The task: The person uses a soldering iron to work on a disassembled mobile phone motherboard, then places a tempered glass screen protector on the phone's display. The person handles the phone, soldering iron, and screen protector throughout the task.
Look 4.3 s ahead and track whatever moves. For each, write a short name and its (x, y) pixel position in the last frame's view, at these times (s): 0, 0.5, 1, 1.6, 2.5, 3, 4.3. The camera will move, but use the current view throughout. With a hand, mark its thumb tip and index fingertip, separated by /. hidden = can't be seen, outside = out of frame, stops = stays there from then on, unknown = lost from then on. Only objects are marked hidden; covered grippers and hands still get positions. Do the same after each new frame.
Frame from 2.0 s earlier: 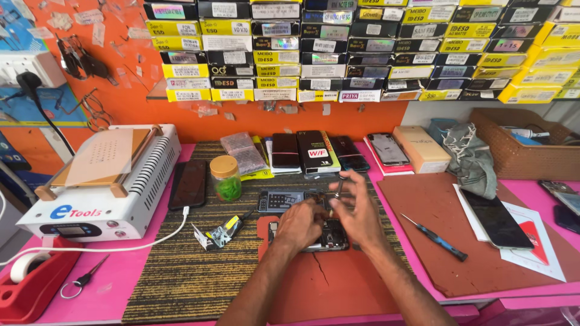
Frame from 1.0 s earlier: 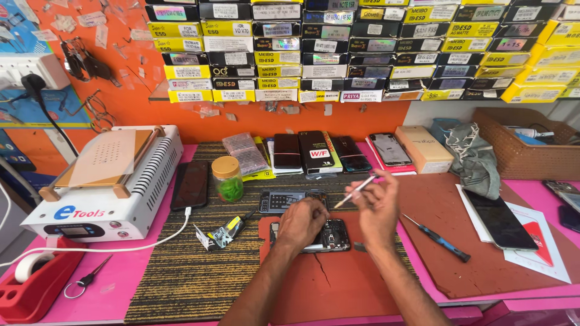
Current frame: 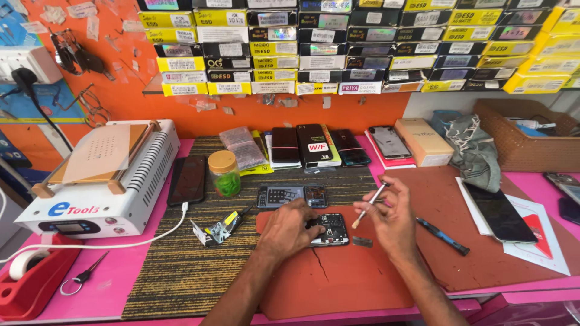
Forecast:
silver precision screwdriver: (370, 204) (348, 209) (352, 203) (351, 204) (355, 203) (353, 205) (391, 212)
left hand: (322, 231)/(316, 216) (319, 230)/(311, 220) (319, 224)/(309, 221) (319, 224)/(308, 220) (308, 220)/(310, 218) (310, 220)/(312, 216) (341, 238)/(341, 228)
right hand: (365, 204)/(385, 177) (346, 213)/(348, 185) (344, 210)/(357, 180) (345, 213)/(358, 181) (346, 211)/(365, 177) (355, 209)/(362, 180) (385, 209)/(409, 192)

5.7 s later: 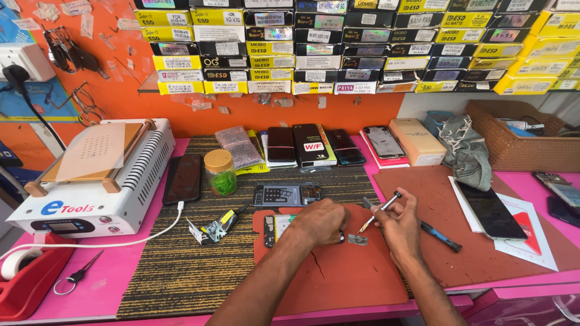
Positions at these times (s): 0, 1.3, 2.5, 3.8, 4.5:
silver precision screwdriver: (380, 212) (379, 212) (351, 208) (386, 206) (383, 208)
left hand: (332, 234)/(337, 229) (325, 224)/(331, 226) (332, 228)/(339, 224) (336, 228)/(332, 223) (288, 187)/(285, 187)
right hand: (373, 209)/(397, 189) (373, 210)/(398, 190) (349, 213)/(362, 188) (387, 209)/(412, 193) (385, 210)/(408, 193)

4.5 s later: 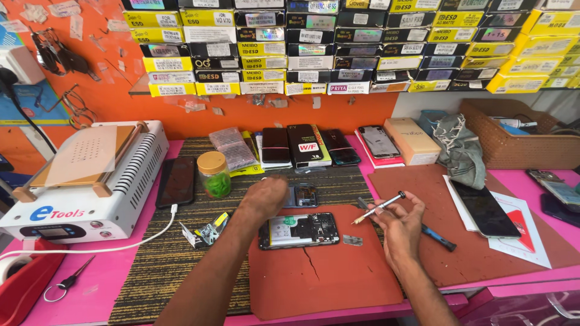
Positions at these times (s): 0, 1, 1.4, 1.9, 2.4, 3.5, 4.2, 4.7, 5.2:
silver precision screwdriver: (379, 208) (376, 208) (376, 206) (348, 187) (342, 191) (338, 191) (328, 191) (346, 194) (338, 197)
left hand: (283, 188)/(280, 188) (303, 218)/(297, 222) (308, 220)/(302, 226) stops
right hand: (380, 210)/(403, 192) (377, 209)/(400, 191) (375, 208)/(399, 190) (343, 191)/(363, 168) (341, 194)/(353, 167) (332, 198)/(344, 170) (324, 197)/(335, 170) (347, 197)/(356, 172) (339, 199)/(347, 174)

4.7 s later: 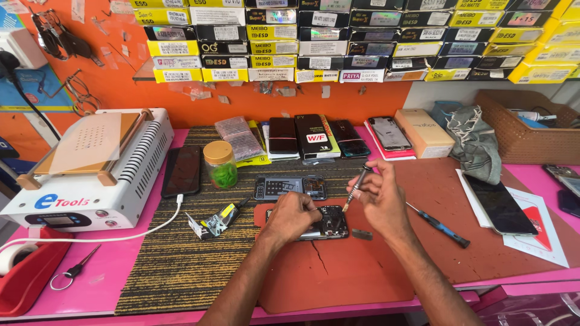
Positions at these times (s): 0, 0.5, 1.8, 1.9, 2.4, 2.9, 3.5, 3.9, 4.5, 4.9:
left hand: (317, 217)/(314, 220) (316, 217)/(313, 221) (317, 216)/(312, 220) (317, 216)/(313, 220) (318, 215)/(313, 218) (318, 215)/(313, 220) (319, 213)/(314, 217) (320, 212)/(315, 215) (331, 210)/(317, 205) (329, 213)/(320, 202)
right hand: (357, 190)/(367, 165) (349, 192)/(358, 166) (346, 190)/(360, 164) (343, 188)/(349, 162) (342, 194)/(355, 166) (343, 191)/(353, 163) (340, 185)/(349, 159) (340, 192)/(354, 164) (338, 194)/(354, 165) (355, 187)/(368, 161)

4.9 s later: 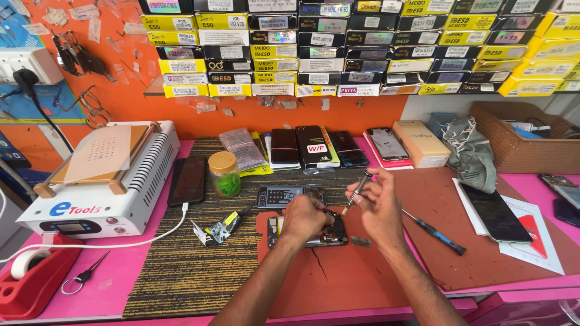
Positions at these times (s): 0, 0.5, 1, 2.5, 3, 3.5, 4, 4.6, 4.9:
silver precision screwdriver: (355, 194) (366, 179) (319, 173) (369, 197) stops
black motherboard cover: (333, 225) (326, 211) (280, 195) (287, 194) stops
left hand: (331, 221)/(323, 210) (321, 208)/(318, 201) (283, 189)/(274, 181) (320, 231)/(326, 234) (317, 231)/(325, 235) (316, 235)/(322, 237) (320, 234)/(322, 238) (317, 234)/(322, 234) (320, 239)/(319, 236)
right hand: (357, 195)/(369, 170) (366, 182)/(392, 161) (320, 174)/(340, 155) (377, 187)/(383, 177) stops

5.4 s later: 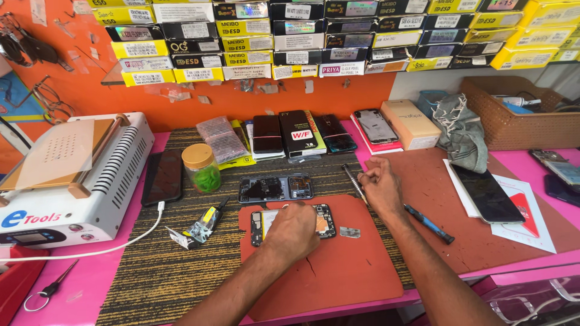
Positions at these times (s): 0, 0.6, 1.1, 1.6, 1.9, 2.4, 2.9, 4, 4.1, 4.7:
large black smartphone: (486, 193) (486, 193) (505, 187) (526, 191) (529, 200) stops
white printed packet: (460, 190) (460, 190) (460, 190) (468, 185) (455, 171) (380, 189) (305, 167) (318, 176) (310, 180) (415, 182)
replacement phone screen: hidden hidden hidden hidden hidden hidden (333, 227) (314, 194) (317, 204) (317, 201)
left hand: (305, 233)/(303, 230) (310, 237)/(306, 228) (314, 239)/(308, 229) (312, 248)/(309, 230) (305, 250)/(307, 232) (312, 219)/(305, 200) (323, 152)/(304, 126) (296, 175)/(305, 169) (297, 180)/(301, 173) (311, 209)/(308, 182)
right hand: (361, 175)/(372, 161) (435, 162)/(449, 148) (487, 193)/(531, 179) (454, 198)/(484, 180) (463, 189)/(479, 177) (402, 187)/(389, 176) (340, 204)/(325, 201) (327, 206)/(326, 189) (320, 213)/(321, 190) (339, 201)/(341, 188)

